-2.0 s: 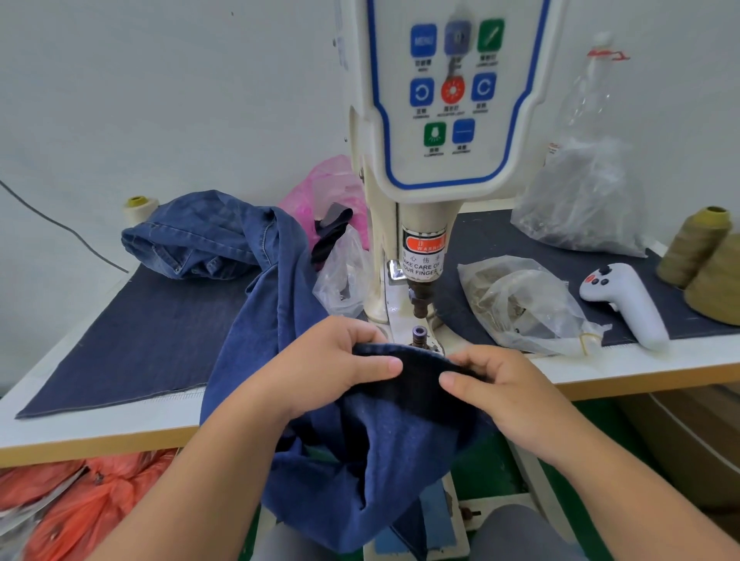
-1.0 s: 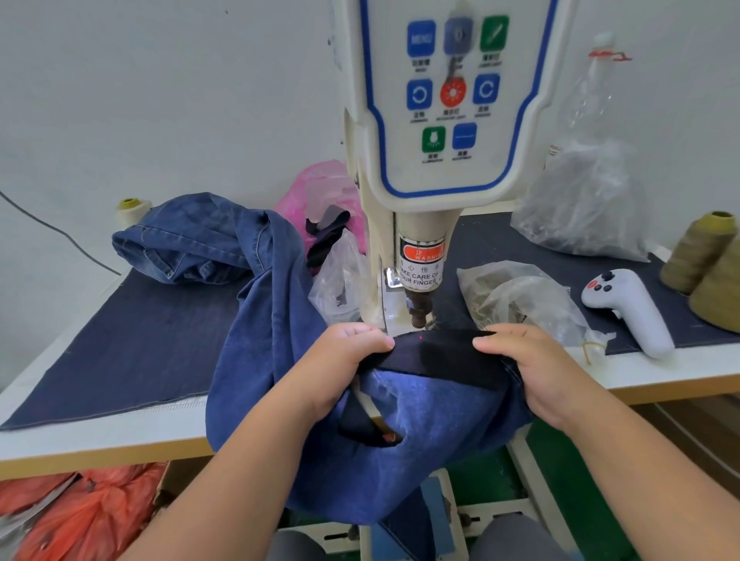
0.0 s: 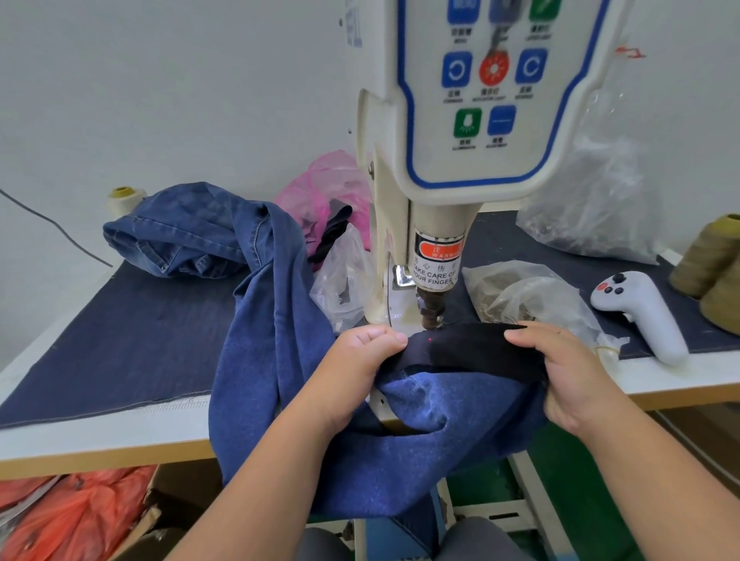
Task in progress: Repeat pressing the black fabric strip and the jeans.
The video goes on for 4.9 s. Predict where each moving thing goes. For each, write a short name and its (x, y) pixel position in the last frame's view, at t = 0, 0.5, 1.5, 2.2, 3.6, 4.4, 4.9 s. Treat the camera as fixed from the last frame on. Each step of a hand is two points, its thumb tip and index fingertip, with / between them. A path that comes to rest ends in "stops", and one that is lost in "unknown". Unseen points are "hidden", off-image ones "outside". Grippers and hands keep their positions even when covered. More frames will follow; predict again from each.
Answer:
right hand: (501, 336)/(497, 338) (499, 344)/(492, 344) (503, 335)/(493, 336) (506, 336)/(496, 334) (505, 335)/(485, 335) (505, 335)/(488, 337) (500, 340)/(480, 341)

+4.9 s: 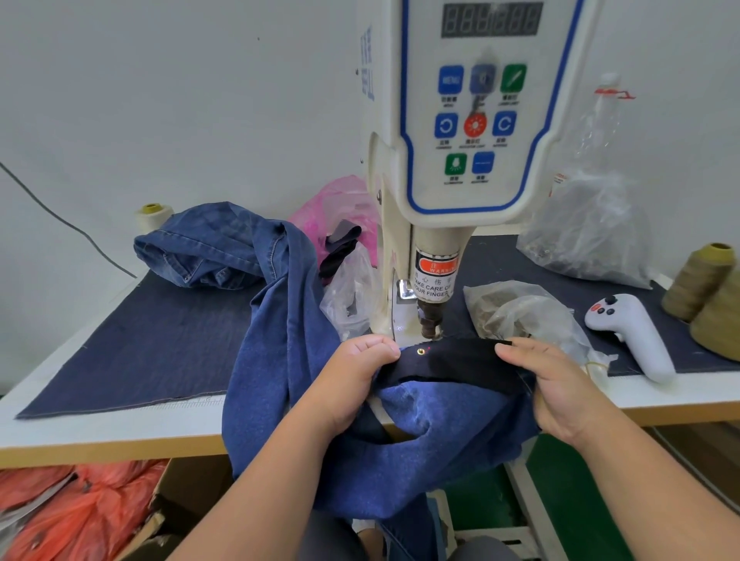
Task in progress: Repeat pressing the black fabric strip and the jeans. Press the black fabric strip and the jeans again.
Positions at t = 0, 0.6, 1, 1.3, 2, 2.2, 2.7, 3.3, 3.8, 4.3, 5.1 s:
black fabric strip: (451, 363) (409, 362) (420, 418) hidden hidden hidden hidden hidden hidden hidden hidden
small metal washer: hidden hidden hidden hidden hidden hidden hidden hidden hidden (426, 343) (408, 329)
left hand: (399, 353)/(403, 364) (371, 333)/(377, 334) (389, 383)/(370, 391) (378, 354)/(371, 366) (341, 312)/(347, 314) (339, 315)/(346, 323) (341, 317)/(345, 328) (339, 323)/(333, 333) (373, 310)/(374, 321) (418, 344)/(419, 318) (401, 337)/(410, 321)
right hand: (494, 352)/(476, 352) (450, 354)/(444, 365) (462, 403)/(461, 420) (495, 385)/(486, 390) (532, 341)/(519, 335) (523, 341)/(518, 345) (530, 345)/(519, 358) (527, 333)/(523, 343) (525, 338)/(522, 344) (521, 341)/(517, 349) (520, 341)/(517, 350)

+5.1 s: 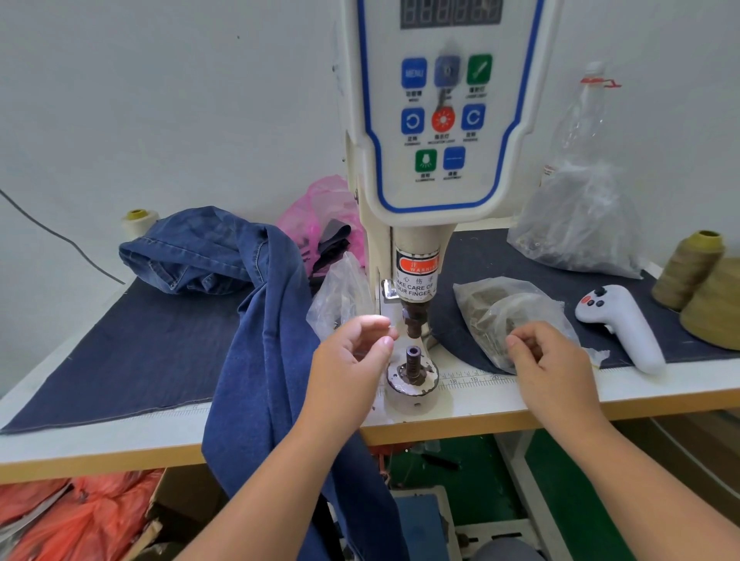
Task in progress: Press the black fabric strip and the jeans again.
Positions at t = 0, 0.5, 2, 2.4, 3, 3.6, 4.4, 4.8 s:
blue denim jeans: (272, 353) (272, 353) (272, 353) (269, 366) (296, 384) (309, 448) (251, 411) (251, 411)
left hand: (388, 337)/(396, 321) (383, 343)/(391, 337) (297, 455)/(355, 416) (319, 452)/(328, 441) (296, 311)/(288, 320) (366, 377)/(367, 375) (378, 382)/(359, 391) (238, 407)/(235, 388)
right hand: (509, 337)/(506, 346) (426, 345)/(423, 339) (431, 351)/(429, 327) (443, 393)/(433, 377) (397, 480)/(402, 443) (434, 431)/(417, 396) (420, 437)/(414, 405) (329, 520)/(355, 484)

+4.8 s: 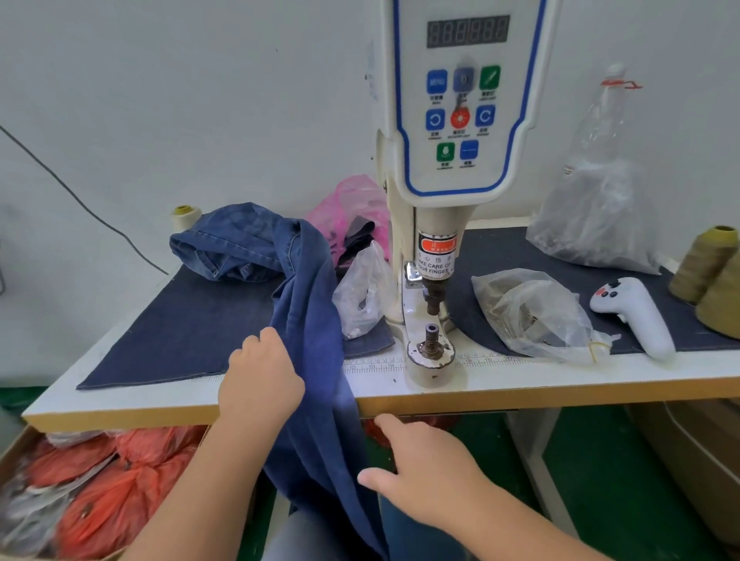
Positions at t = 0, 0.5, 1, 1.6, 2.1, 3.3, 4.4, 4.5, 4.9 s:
blue denim jeans: (312, 347) (309, 347) (340, 329) (371, 295) (331, 331) (359, 346) (289, 312) (286, 310) (276, 310)
black fabric strip: hidden hidden hidden hidden (520, 502) (453, 308) (432, 378) (427, 384) (422, 391)
left hand: (277, 373)/(274, 356) (297, 365)/(297, 372) (315, 294)/(334, 292) (390, 340)/(396, 349) (299, 301)/(255, 289) (378, 327)/(366, 341) (419, 358)/(425, 304) (433, 365)/(443, 318) (406, 357)/(406, 353)
right hand: (355, 472)/(378, 445) (372, 418)/(380, 442) (358, 429)/(374, 388) (355, 377)/(362, 376) (439, 402)/(444, 411) (468, 332)/(460, 345) (432, 362)/(439, 360) (426, 360)/(431, 360) (418, 375)/(424, 374)

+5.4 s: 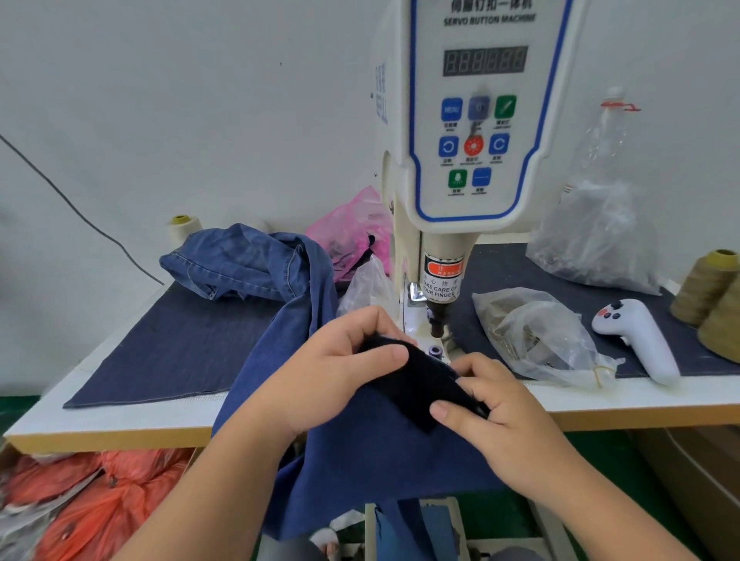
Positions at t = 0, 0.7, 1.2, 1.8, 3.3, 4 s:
blue denim jeans: (291, 347) (302, 344) (315, 341) (314, 334) (308, 341) (312, 340)
black fabric strip: (419, 382) (427, 377) (419, 364) (412, 360) stops
left hand: (402, 352)/(397, 356) (403, 341)/(404, 355) (400, 338)/(385, 357) (390, 335)/(371, 352) (390, 336)/(378, 355) (391, 338)/(379, 356)
right hand: (428, 403)/(424, 410) (459, 377)/(459, 409) (454, 363)/(445, 372) (450, 358)/(456, 378) (453, 360)/(473, 380) (451, 360)/(471, 380)

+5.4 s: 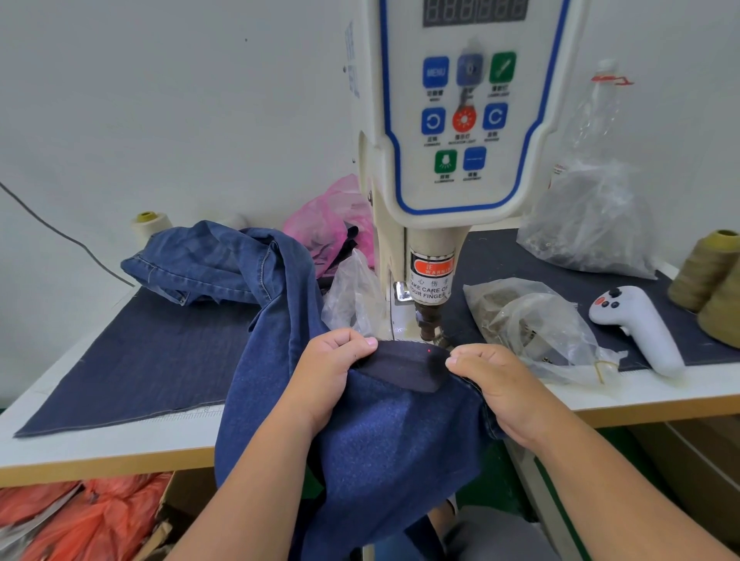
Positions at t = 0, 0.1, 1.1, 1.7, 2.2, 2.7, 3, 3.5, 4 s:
black fabric strip: (402, 365) (402, 366) (402, 365) (402, 365) (402, 365) (402, 367) (402, 365) (401, 367) (412, 389)
small brass eyelet: hidden hidden hidden hidden hidden (427, 352) (427, 350) (426, 353) (440, 379)
left hand: (378, 339)/(368, 360) (377, 340)/(369, 359) (377, 339)/(370, 358) (378, 340)/(368, 360) (377, 341)/(367, 361) (376, 341)/(367, 360) (377, 341)/(368, 358) (380, 340)/(370, 359) (380, 345)/(378, 371)
right hand: (447, 362)/(465, 388) (447, 361)/(462, 390) (445, 362)/(460, 389) (447, 362)/(462, 389) (445, 361)/(463, 385) (447, 361)/(458, 388) (448, 361)/(459, 388) (445, 361)/(467, 386) (457, 393)/(491, 427)

